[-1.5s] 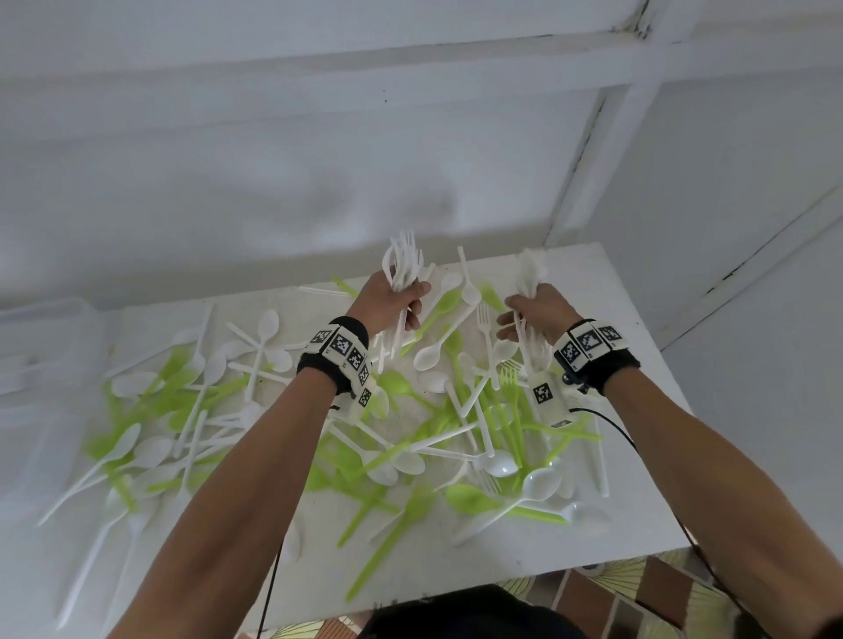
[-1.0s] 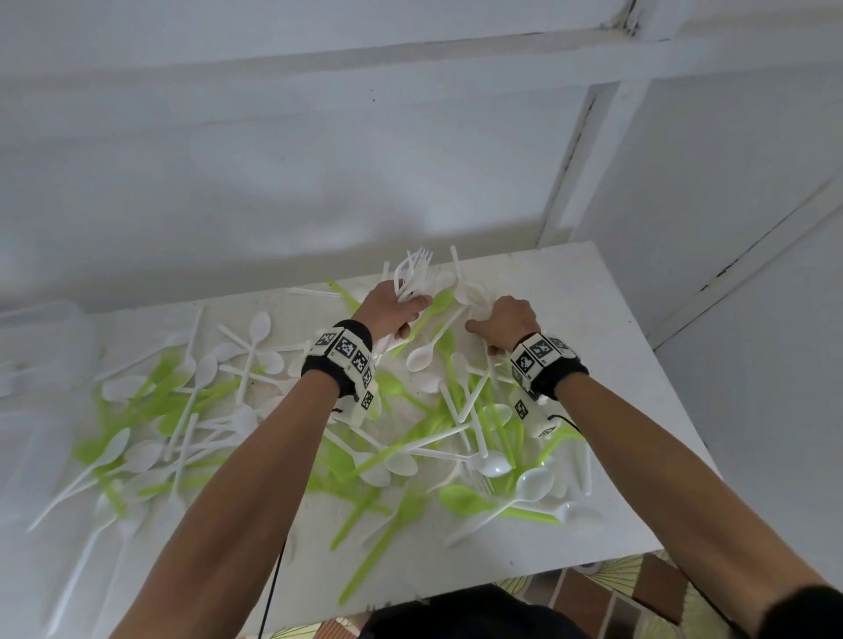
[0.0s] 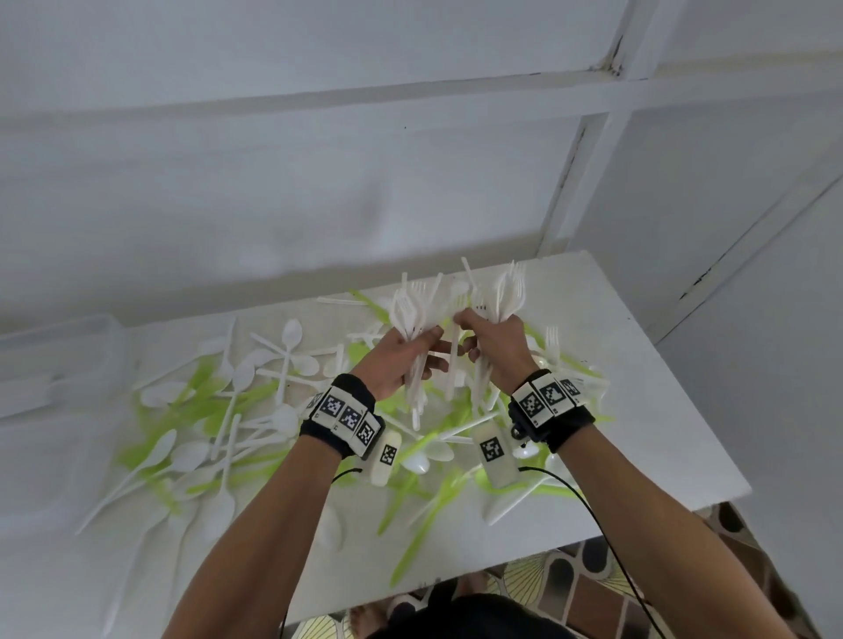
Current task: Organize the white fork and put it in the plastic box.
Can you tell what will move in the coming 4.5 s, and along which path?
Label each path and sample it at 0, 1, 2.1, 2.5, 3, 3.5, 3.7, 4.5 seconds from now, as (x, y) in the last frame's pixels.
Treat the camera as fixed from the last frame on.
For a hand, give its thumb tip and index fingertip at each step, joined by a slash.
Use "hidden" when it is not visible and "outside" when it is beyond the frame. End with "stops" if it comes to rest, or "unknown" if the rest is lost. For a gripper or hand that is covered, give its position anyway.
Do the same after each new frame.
bunch of white plastic forks: (415, 329) (385, 356) (337, 378) (238, 379) (148, 358) (148, 359) (158, 354) (160, 354)
bunch of white plastic forks: (498, 316) (450, 346) (402, 333) (309, 338) (239, 326) (215, 312) (220, 306) (235, 311)
left hand: (439, 330)/(449, 336) (417, 359)/(417, 369) (340, 331)/(369, 350) (246, 332)/(269, 369) (150, 336)/(189, 353) (144, 335)/(184, 354) (151, 330)/(186, 360) (166, 346)/(176, 332)
right hand: (457, 318)/(464, 324) (416, 340)/(423, 360) (353, 333)/(362, 344) (257, 337)/(262, 344) (197, 311)/(208, 315) (167, 321)/(181, 321) (169, 311)/(183, 310) (192, 316)/(201, 319)

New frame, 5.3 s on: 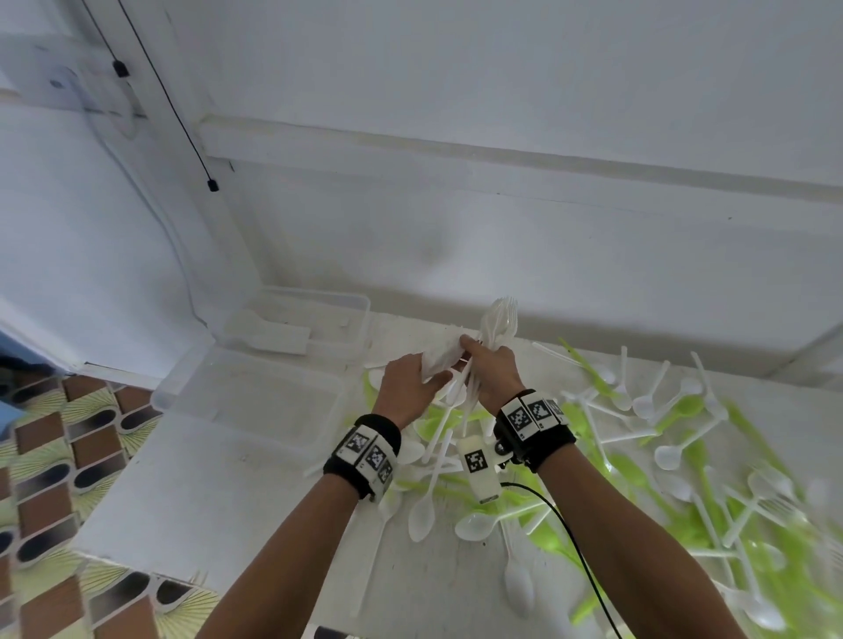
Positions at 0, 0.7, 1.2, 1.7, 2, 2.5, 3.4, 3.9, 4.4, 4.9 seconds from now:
bunch of white plastic forks: (437, 365) (418, 377) (416, 383) (408, 383) (417, 379) (419, 387) stops
bunch of white plastic forks: (491, 345) (495, 347) (493, 354) (500, 358) (499, 359) (494, 364) (490, 362) (486, 363) (483, 362) (478, 366)
left hand: (448, 371)/(438, 369) (435, 354)/(449, 365) (430, 364)/(454, 376) (439, 367)/(442, 380) (447, 376)/(438, 397) (442, 378)/(455, 386) (427, 379)/(432, 382) (433, 367)/(440, 370) (432, 372)/(446, 366) (432, 367)/(441, 379)
right hand: (460, 339)/(463, 348) (454, 338)/(460, 338) (455, 341)/(455, 347) (460, 348)/(463, 353) (461, 349)/(465, 356) (456, 354)/(462, 366) (450, 358)/(452, 364) (449, 358)/(449, 362) (444, 352)/(445, 358) (439, 357)/(445, 363)

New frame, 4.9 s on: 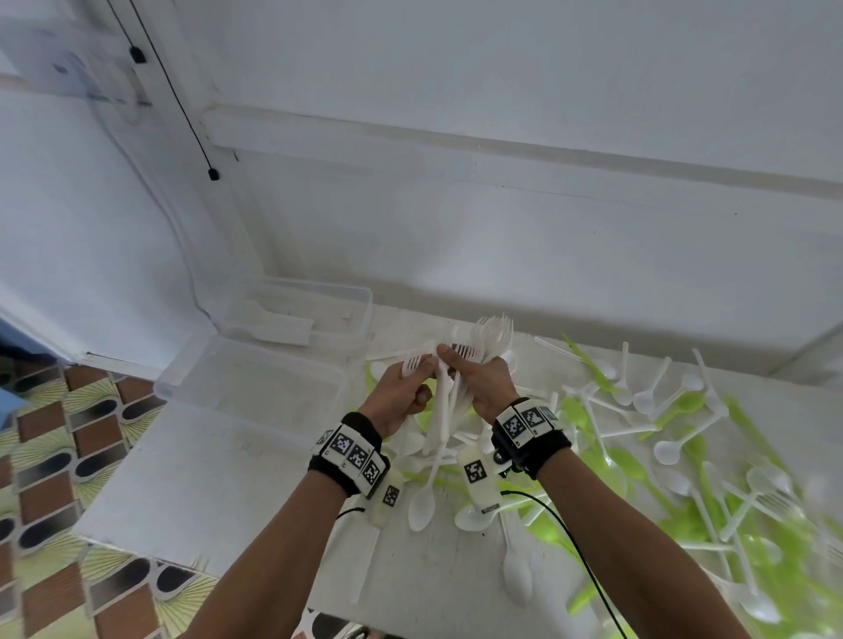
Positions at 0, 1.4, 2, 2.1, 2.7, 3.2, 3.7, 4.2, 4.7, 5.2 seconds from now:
bunch of white plastic forks: (419, 379) (431, 373) (428, 380) (430, 389) (440, 394) (437, 398) (434, 402) (433, 403) (424, 395) (424, 382)
bunch of white plastic forks: (479, 358) (473, 357) (497, 345) (501, 344) (504, 347) (505, 350) (498, 344) (503, 339) (501, 356) (475, 371)
left hand: (433, 358)/(443, 372) (443, 368)/(413, 323) (444, 361)/(444, 375) (446, 370)/(447, 386) (456, 373)/(465, 389) (463, 367)/(459, 386) (445, 381)/(455, 397) (450, 390)/(458, 400) (439, 387)/(445, 391) (444, 381)/(445, 392)
right hand: (440, 349)/(447, 356) (443, 350)/(440, 358) (469, 331)/(466, 344) (473, 331)/(471, 339) (470, 337)/(471, 334) (466, 345)/(465, 336) (471, 364)/(488, 369) (469, 353)/(473, 347) (469, 346)/(470, 357) (458, 361)/(448, 368)

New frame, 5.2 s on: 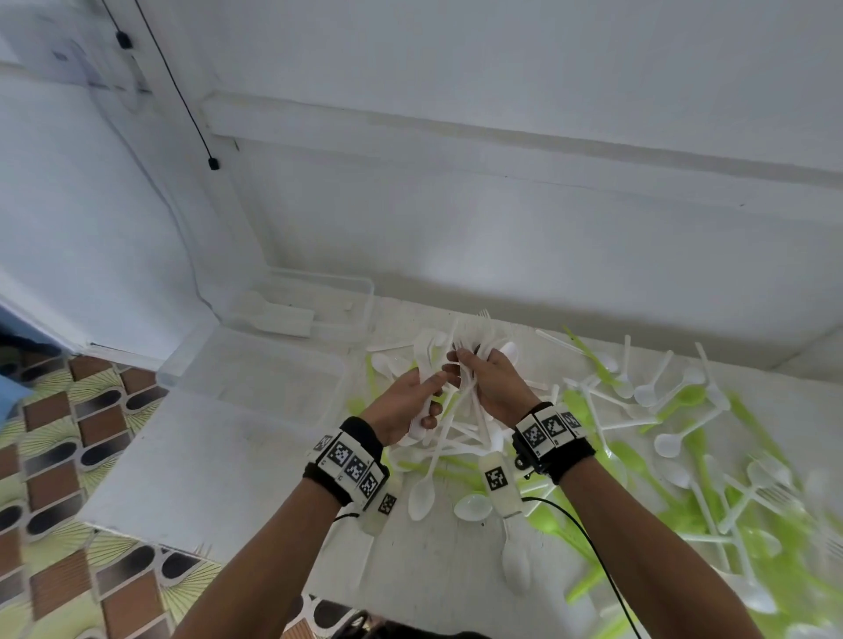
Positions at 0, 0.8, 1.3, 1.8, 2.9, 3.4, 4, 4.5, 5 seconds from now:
bunch of white plastic forks: (425, 373) (405, 351) (401, 339) (426, 388) (410, 381) (424, 385) (434, 387) (418, 381) (425, 393)
bunch of white plastic forks: (477, 362) (459, 385) (464, 388) (480, 345) (469, 368) (461, 368) (458, 368) (456, 378) (466, 390)
left hand: (445, 372)/(447, 383) (430, 348)/(430, 355) (428, 343)/(426, 347) (435, 369)/(440, 392) (420, 356)/(424, 371) (431, 358)/(441, 361) (432, 360)/(451, 365) (419, 361)/(430, 370) (427, 364)/(442, 368)
right hand: (459, 353)/(450, 360) (439, 361)/(432, 372) (434, 359)/(438, 375) (449, 341)/(455, 345) (456, 356)/(454, 355) (440, 360)/(435, 360) (440, 361)/(435, 365) (434, 365)/(439, 366) (434, 372)/(434, 369)

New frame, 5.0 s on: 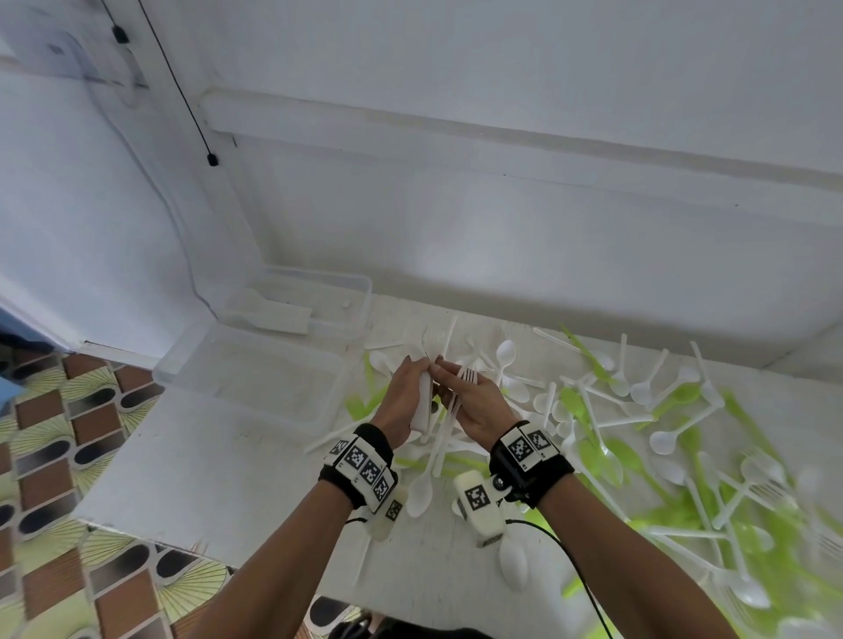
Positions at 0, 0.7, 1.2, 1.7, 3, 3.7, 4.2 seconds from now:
bunch of white plastic forks: (464, 387) (466, 388) (481, 382) (479, 385) (454, 384) hidden hidden
left hand: (425, 361)/(439, 365) (434, 360)/(450, 360) (439, 372)/(447, 374) (436, 373)/(440, 379) (439, 379)/(440, 383) (439, 379)/(451, 377) (428, 363)/(434, 382)
right hand: (432, 369)/(431, 366) (442, 359)/(441, 366) (448, 359)/(450, 368) (467, 353)/(456, 358) (457, 360)/(440, 366) (440, 368)/(438, 370) (433, 365)/(433, 363)

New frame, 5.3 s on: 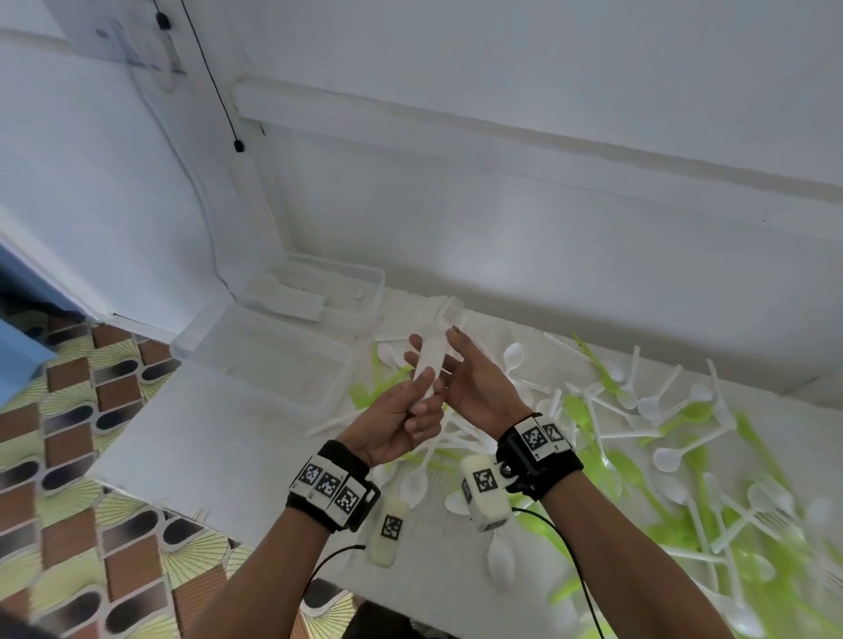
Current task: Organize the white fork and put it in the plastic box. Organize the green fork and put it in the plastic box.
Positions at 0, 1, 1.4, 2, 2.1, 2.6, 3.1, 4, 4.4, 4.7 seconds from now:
bunch of white plastic forks: (433, 348) hidden hidden (291, 290) (291, 290) (291, 290) (291, 290) hidden hidden hidden

